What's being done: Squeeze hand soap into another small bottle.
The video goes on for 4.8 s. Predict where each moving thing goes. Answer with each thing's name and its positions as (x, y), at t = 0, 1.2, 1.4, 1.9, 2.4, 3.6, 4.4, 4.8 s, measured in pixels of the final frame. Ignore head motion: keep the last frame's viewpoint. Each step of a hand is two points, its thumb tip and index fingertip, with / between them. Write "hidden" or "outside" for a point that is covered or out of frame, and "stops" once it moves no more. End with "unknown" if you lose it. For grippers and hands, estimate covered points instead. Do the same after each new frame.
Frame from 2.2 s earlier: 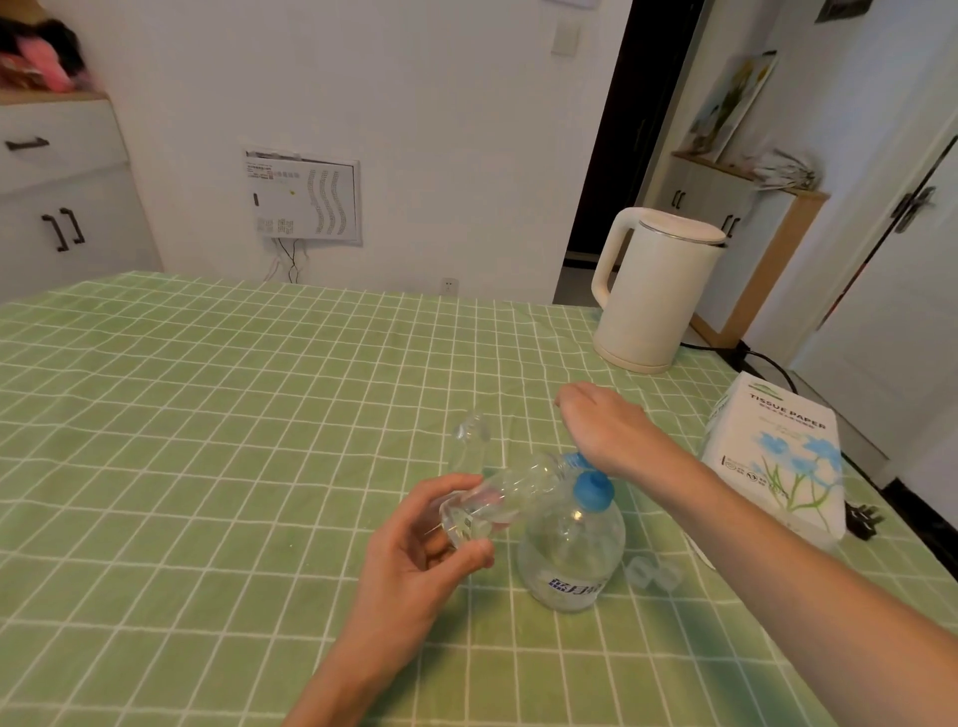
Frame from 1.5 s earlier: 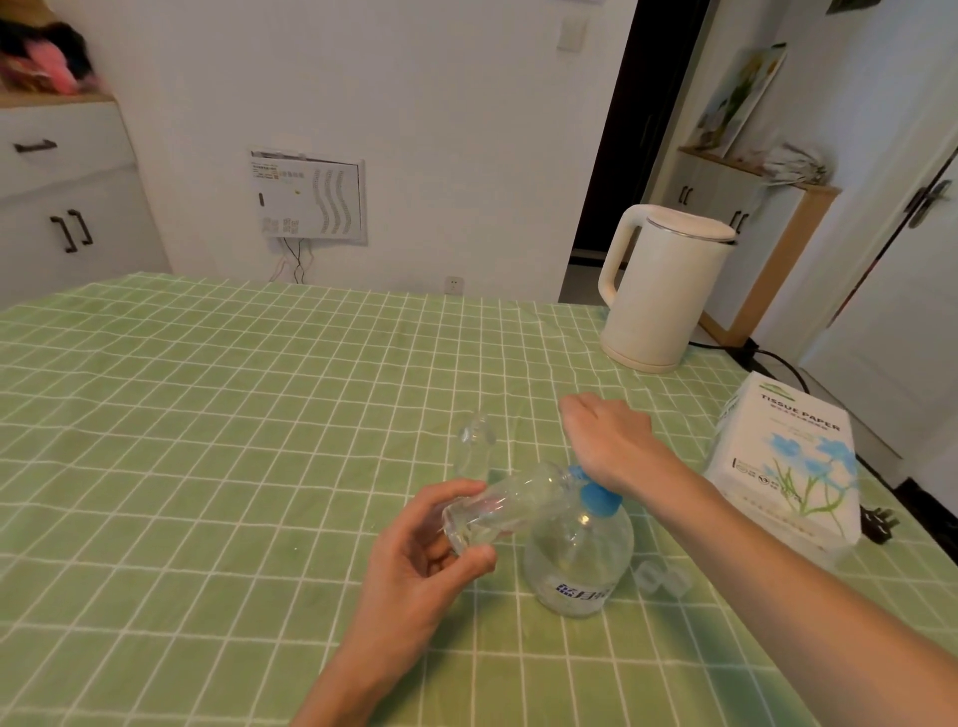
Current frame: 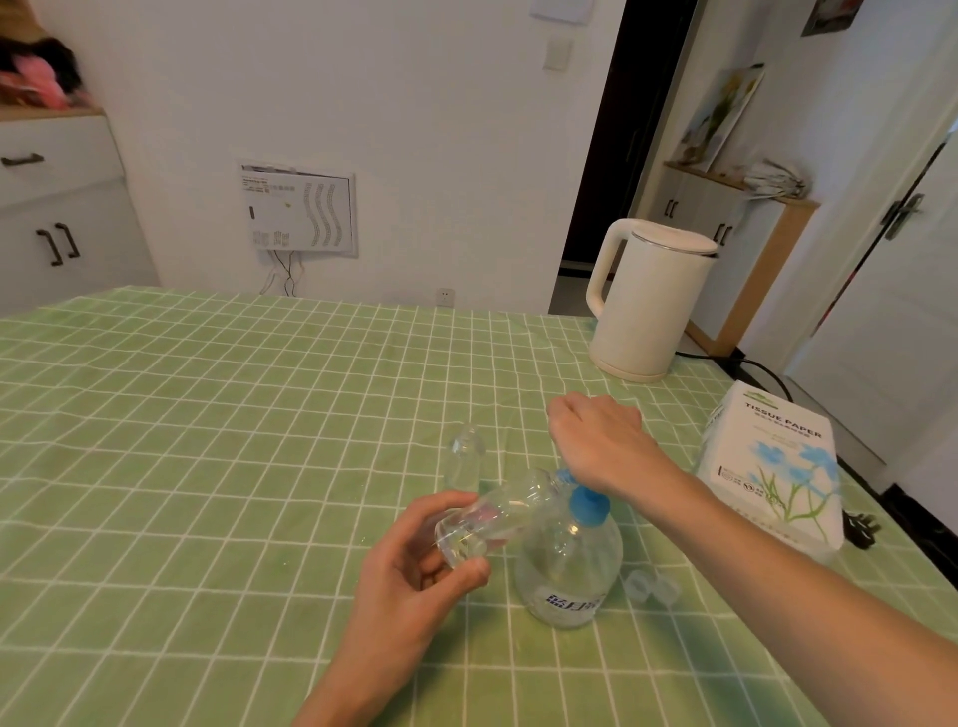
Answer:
left hand: (491, 565)/(472, 496) (497, 566)/(476, 501) (503, 572)/(480, 505) (493, 603)/(479, 523) (489, 594)/(477, 521) (493, 572)/(479, 508) stops
right hand: (577, 400)/(568, 432) (568, 413)/(561, 447) (571, 413)/(563, 445) (568, 413)/(562, 445) stops

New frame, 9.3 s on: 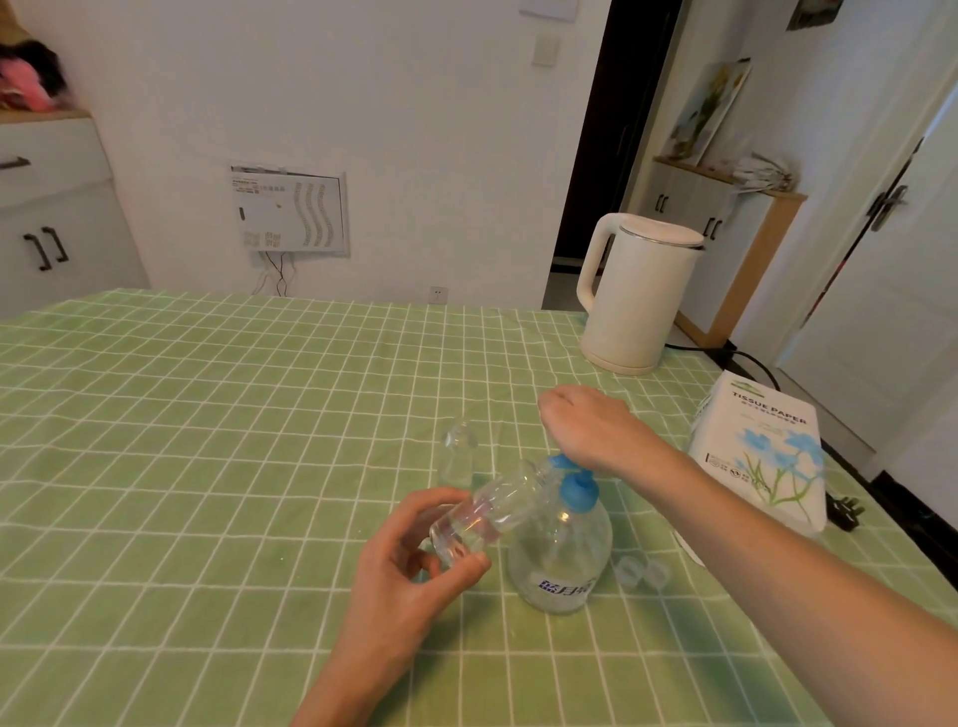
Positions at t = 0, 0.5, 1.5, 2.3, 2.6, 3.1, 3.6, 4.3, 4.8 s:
right hand: (562, 402)/(561, 422) (557, 415)/(561, 432) (551, 425)/(542, 444) (556, 399)/(554, 430) (554, 410)/(554, 439) (551, 412)/(557, 440) (561, 414)/(554, 430) (552, 415)/(559, 438) (552, 414)/(559, 441)

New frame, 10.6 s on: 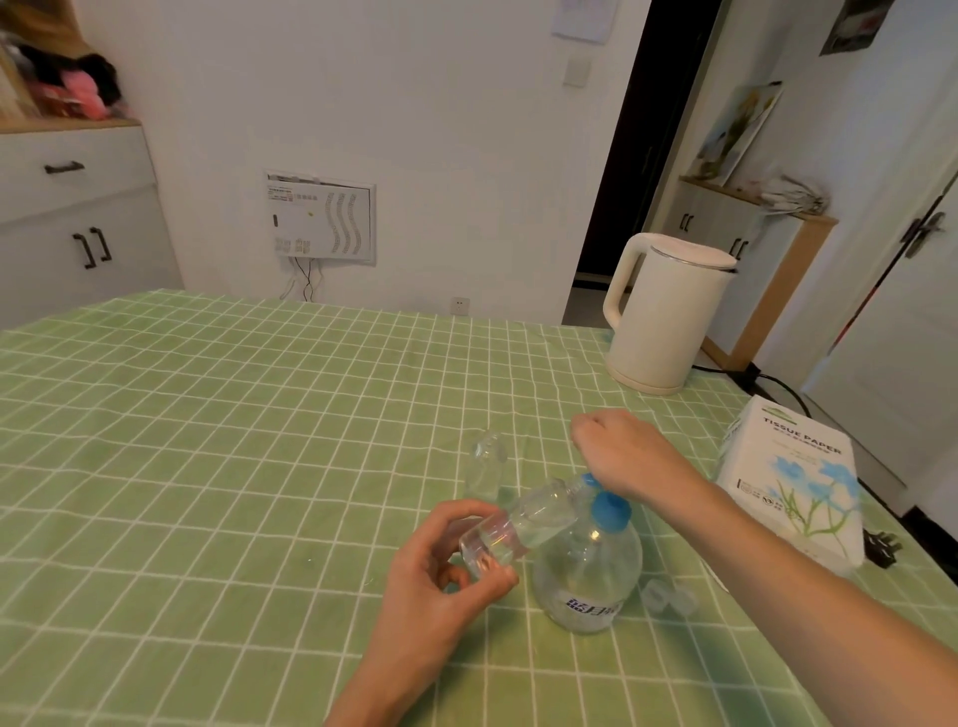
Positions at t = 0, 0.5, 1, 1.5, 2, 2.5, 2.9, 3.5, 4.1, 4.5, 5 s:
right hand: (582, 424)/(594, 448) (580, 425)/(591, 452) (580, 432)/(581, 465) (583, 436)/(577, 460) (581, 435)/(584, 463) (586, 437)/(593, 454) (600, 404)/(591, 438) (594, 391)/(595, 402) (589, 403)/(593, 417) (593, 410)/(592, 426) (601, 417)/(588, 447)

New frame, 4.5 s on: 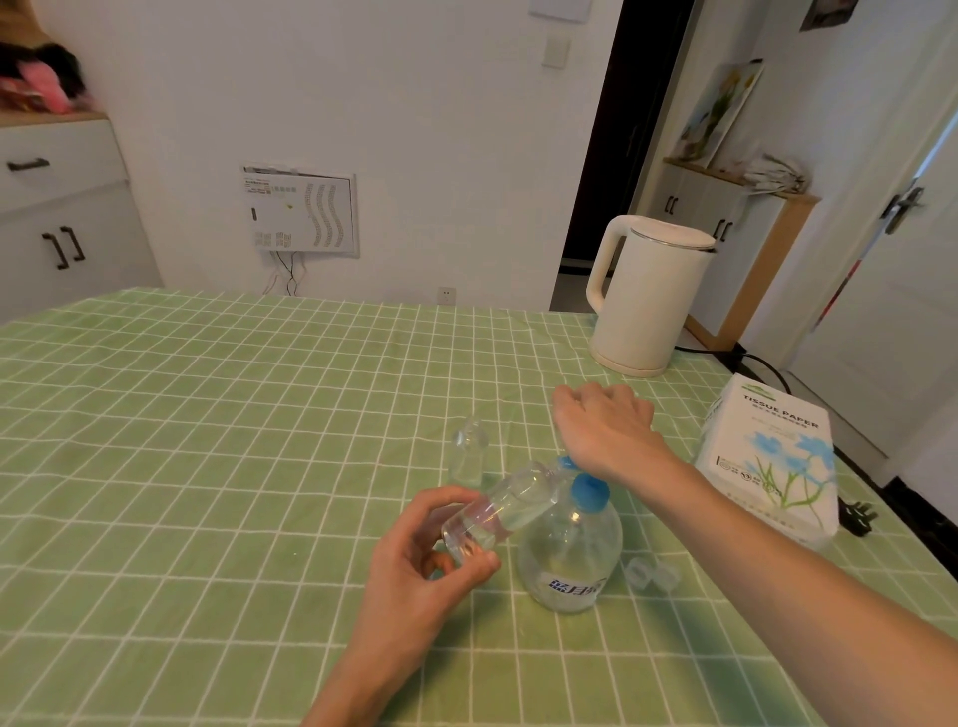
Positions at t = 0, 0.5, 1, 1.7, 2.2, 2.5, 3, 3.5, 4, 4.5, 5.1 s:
right hand: (572, 394)/(573, 410) (580, 400)/(568, 431) (573, 400)/(567, 431) (572, 397)/(565, 428) (573, 416)/(564, 438) (579, 414)/(570, 429) (567, 415)/(570, 436) (564, 407)/(567, 434) (565, 405)/(569, 432) (567, 419)/(566, 435) (560, 407)/(567, 438)

